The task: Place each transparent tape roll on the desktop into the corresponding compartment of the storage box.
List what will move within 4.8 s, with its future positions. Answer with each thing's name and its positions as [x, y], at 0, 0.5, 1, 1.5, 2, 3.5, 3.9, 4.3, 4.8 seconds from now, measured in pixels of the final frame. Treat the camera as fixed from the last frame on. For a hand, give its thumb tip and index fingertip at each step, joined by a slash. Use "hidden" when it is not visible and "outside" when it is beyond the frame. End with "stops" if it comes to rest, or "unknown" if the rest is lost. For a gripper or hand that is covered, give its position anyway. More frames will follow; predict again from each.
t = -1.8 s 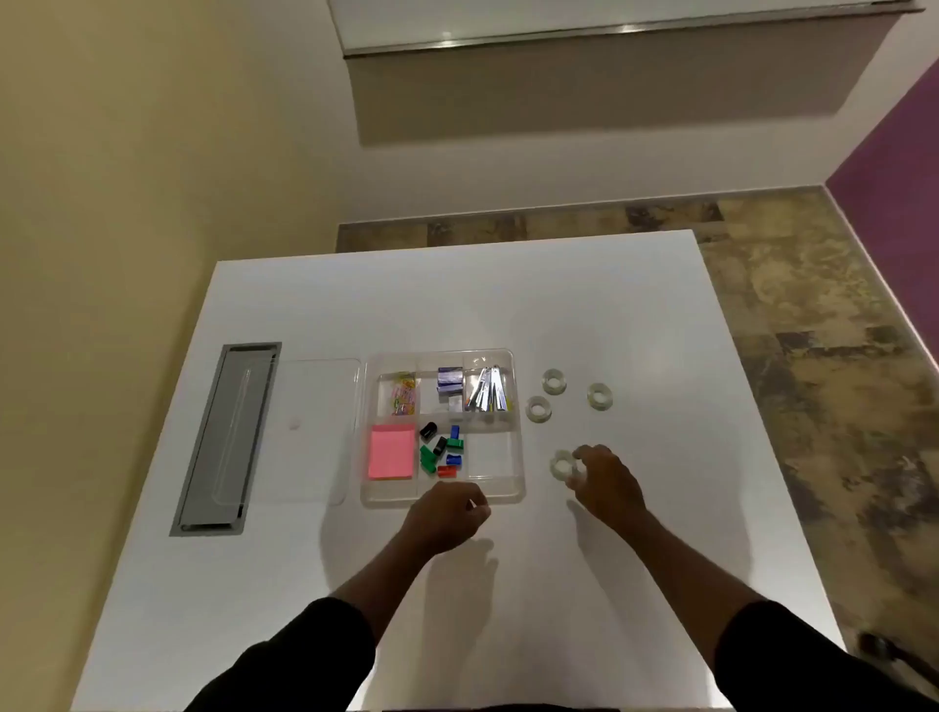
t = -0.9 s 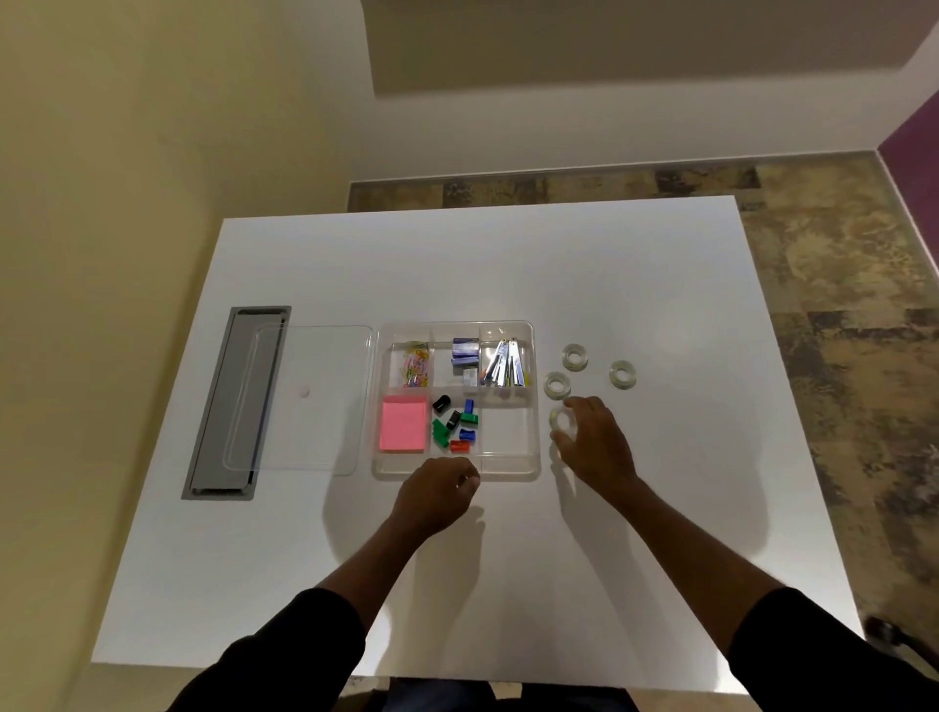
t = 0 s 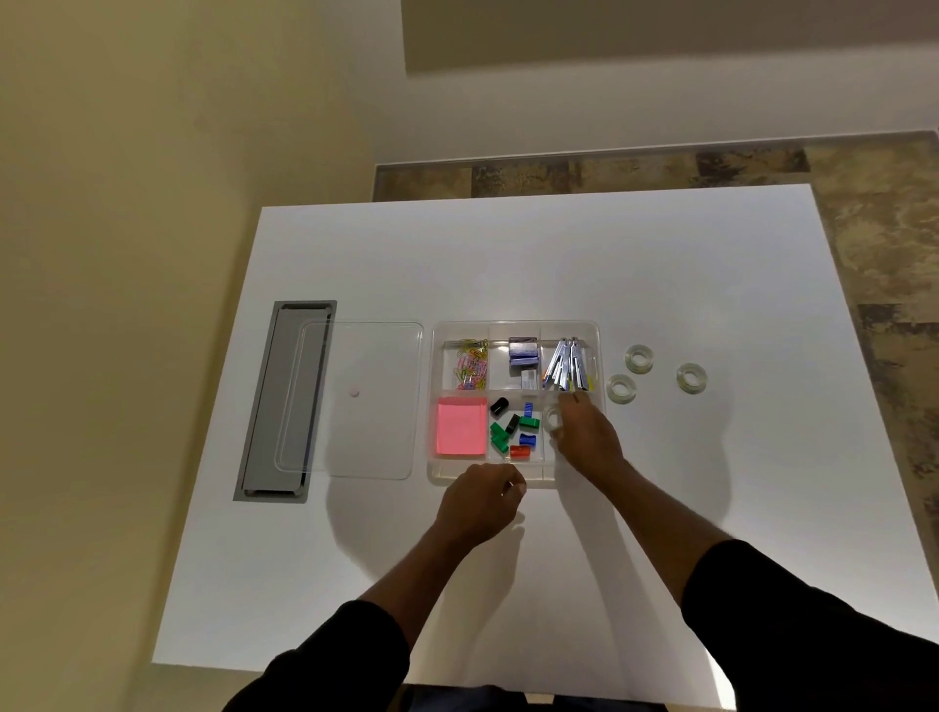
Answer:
transparent tape roll: [621, 388] [621, 388] [620, 389] [612, 393] [610, 402] [579, 421] stops
transparent tape roll: [691, 377] [691, 377] [691, 377] [691, 377] [691, 377] [640, 407] [609, 398] [571, 411] [571, 410]
left hand: [519, 480]/[519, 482] [520, 477]/[520, 480] [523, 481]/[523, 485] [527, 478]/[527, 481] [524, 482]/[524, 485] [523, 479]/[523, 483] [524, 482]/[523, 470] [523, 483]/[519, 463] [521, 482]/[518, 465]
right hand: [553, 435]/[562, 402] [559, 438]/[559, 436] [629, 404]/[628, 389] [633, 427]/[617, 393] [607, 421]/[618, 386] [652, 425]/[642, 407] [598, 416]/[605, 385] [581, 434]/[583, 401] [625, 404]/[639, 351]

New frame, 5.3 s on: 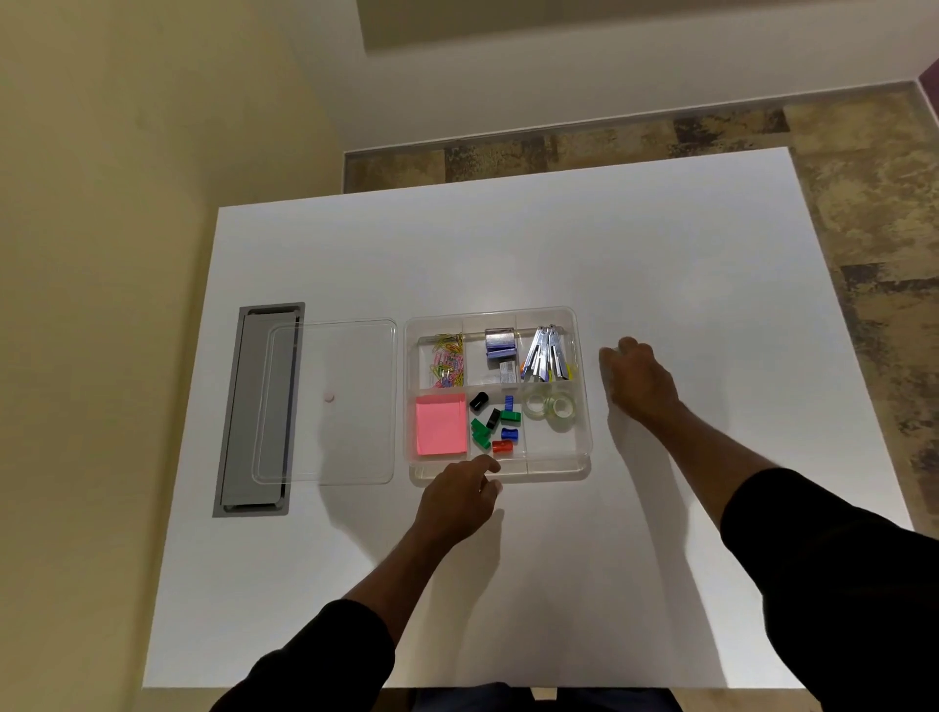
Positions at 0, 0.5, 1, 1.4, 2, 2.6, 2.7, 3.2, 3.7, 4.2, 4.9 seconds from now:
transparent tape roll: [555, 399] [555, 399] [555, 399] [555, 399] [555, 399] [548, 413] [545, 419] [536, 438] stops
transparent tape roll: [613, 357] [599, 392] [561, 406] [563, 413] [560, 418] hidden hidden hidden [557, 413] stops
left hand: [500, 478]/[498, 462] [500, 482]/[498, 465] [493, 493]/[491, 475] [496, 495]/[494, 478] [499, 488]/[505, 474] [495, 492]/[501, 478] [495, 491]/[502, 479] [495, 494]/[506, 486] [491, 488]/[500, 469] stops
right hand: [626, 388]/[615, 370] [592, 412]/[592, 377] [574, 434]/[568, 405] [583, 439]/[580, 408] [563, 449]/[574, 406] [557, 449]/[554, 409] [559, 454]/[546, 414] [545, 437]/[536, 417] [562, 442]/[568, 438] [563, 442]/[562, 444] [564, 421]/[575, 391]

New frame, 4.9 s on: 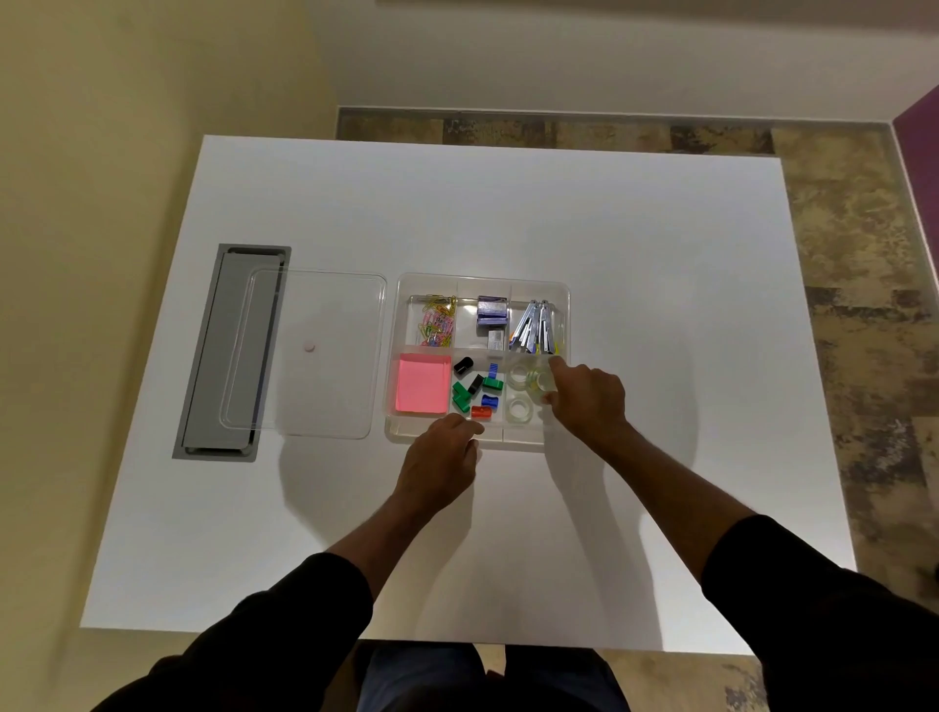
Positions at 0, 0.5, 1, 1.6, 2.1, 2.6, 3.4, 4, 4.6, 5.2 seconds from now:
right hand: [547, 391]/[561, 364] [550, 399]/[562, 378] [521, 406]/[524, 373] [523, 409]/[520, 380] [544, 395]/[538, 374] [546, 397]/[549, 372] [540, 409]/[535, 372] [539, 402]/[543, 388] [539, 406]/[548, 385] [532, 386]/[526, 366]

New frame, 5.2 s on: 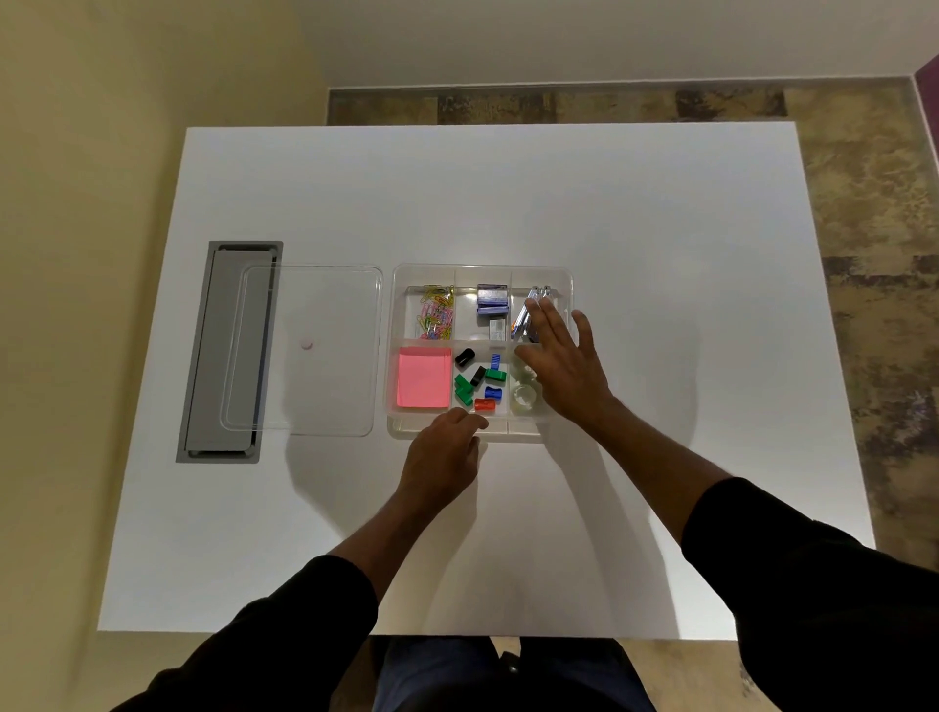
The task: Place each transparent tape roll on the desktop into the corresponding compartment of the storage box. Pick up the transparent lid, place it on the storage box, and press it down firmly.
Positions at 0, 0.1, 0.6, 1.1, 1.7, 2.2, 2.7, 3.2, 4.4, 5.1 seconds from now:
transparent plastic lid: [307, 344] [307, 344] [307, 344] [307, 344] [307, 344] [307, 344] [307, 344] [304, 343] [245, 341] [312, 291]
left hand: [477, 442]/[482, 422] [477, 442]/[482, 422] [476, 438]/[482, 422] [475, 436]/[482, 420] [479, 438]/[483, 421] [435, 453]/[438, 452] [245, 432]/[230, 419] [231, 418]/[219, 406] [151, 361]/[165, 366] [276, 342]/[270, 351]
right hand: [536, 376]/[529, 356] [538, 375]/[528, 353] [541, 386]/[537, 370] [543, 383]/[541, 364] [545, 388]/[542, 387] [517, 389]/[509, 386] [324, 430]/[328, 410] [337, 449]/[332, 428] [320, 392]/[281, 359] [404, 306]/[384, 275]

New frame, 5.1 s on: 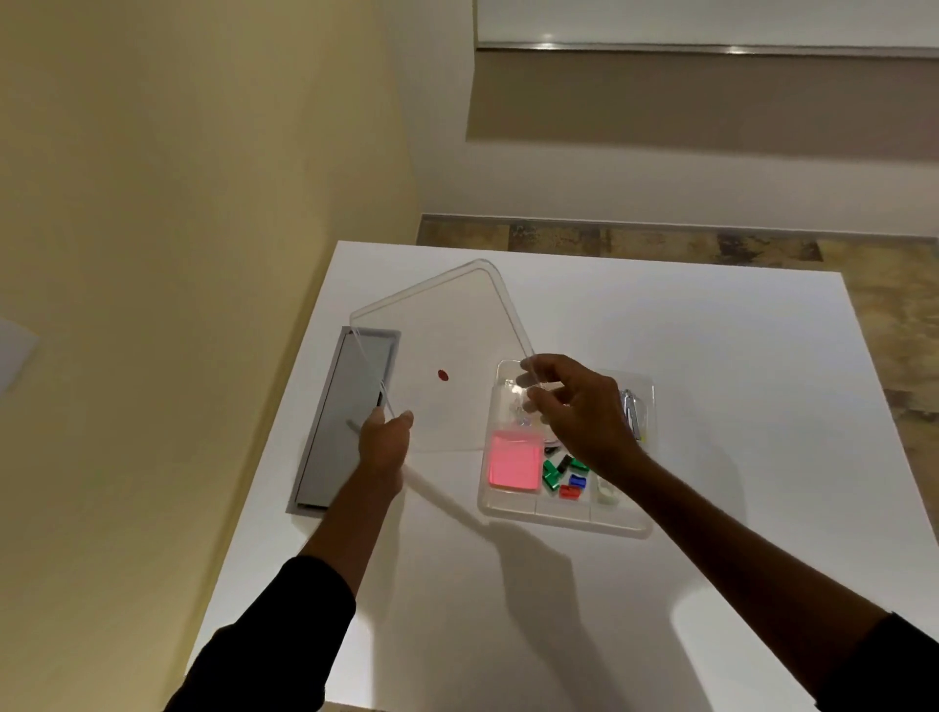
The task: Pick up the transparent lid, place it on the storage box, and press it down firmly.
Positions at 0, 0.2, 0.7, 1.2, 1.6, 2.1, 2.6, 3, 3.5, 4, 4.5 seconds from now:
transparent plastic lid: [443, 374] [490, 382] [568, 423] [566, 431] stops
left hand: [414, 412]/[399, 420] [430, 419]/[433, 421] [488, 451]/[482, 442] [491, 453]/[481, 442] [485, 453]/[485, 443] [534, 409]/[502, 372] [552, 406]/[520, 361] [553, 408]/[521, 361] [560, 406]/[552, 371] [546, 452]/[515, 408] [555, 466]/[516, 419]
right hand: [546, 393]/[534, 367] [599, 405]/[595, 382] [663, 455]/[672, 433] [666, 463]/[663, 446] [657, 461]/[659, 457] [619, 426]/[653, 387] [599, 413]/[628, 370] [596, 410]/[623, 370] [567, 406]/[579, 371] [589, 465]/[629, 427] [588, 468]/[627, 430]

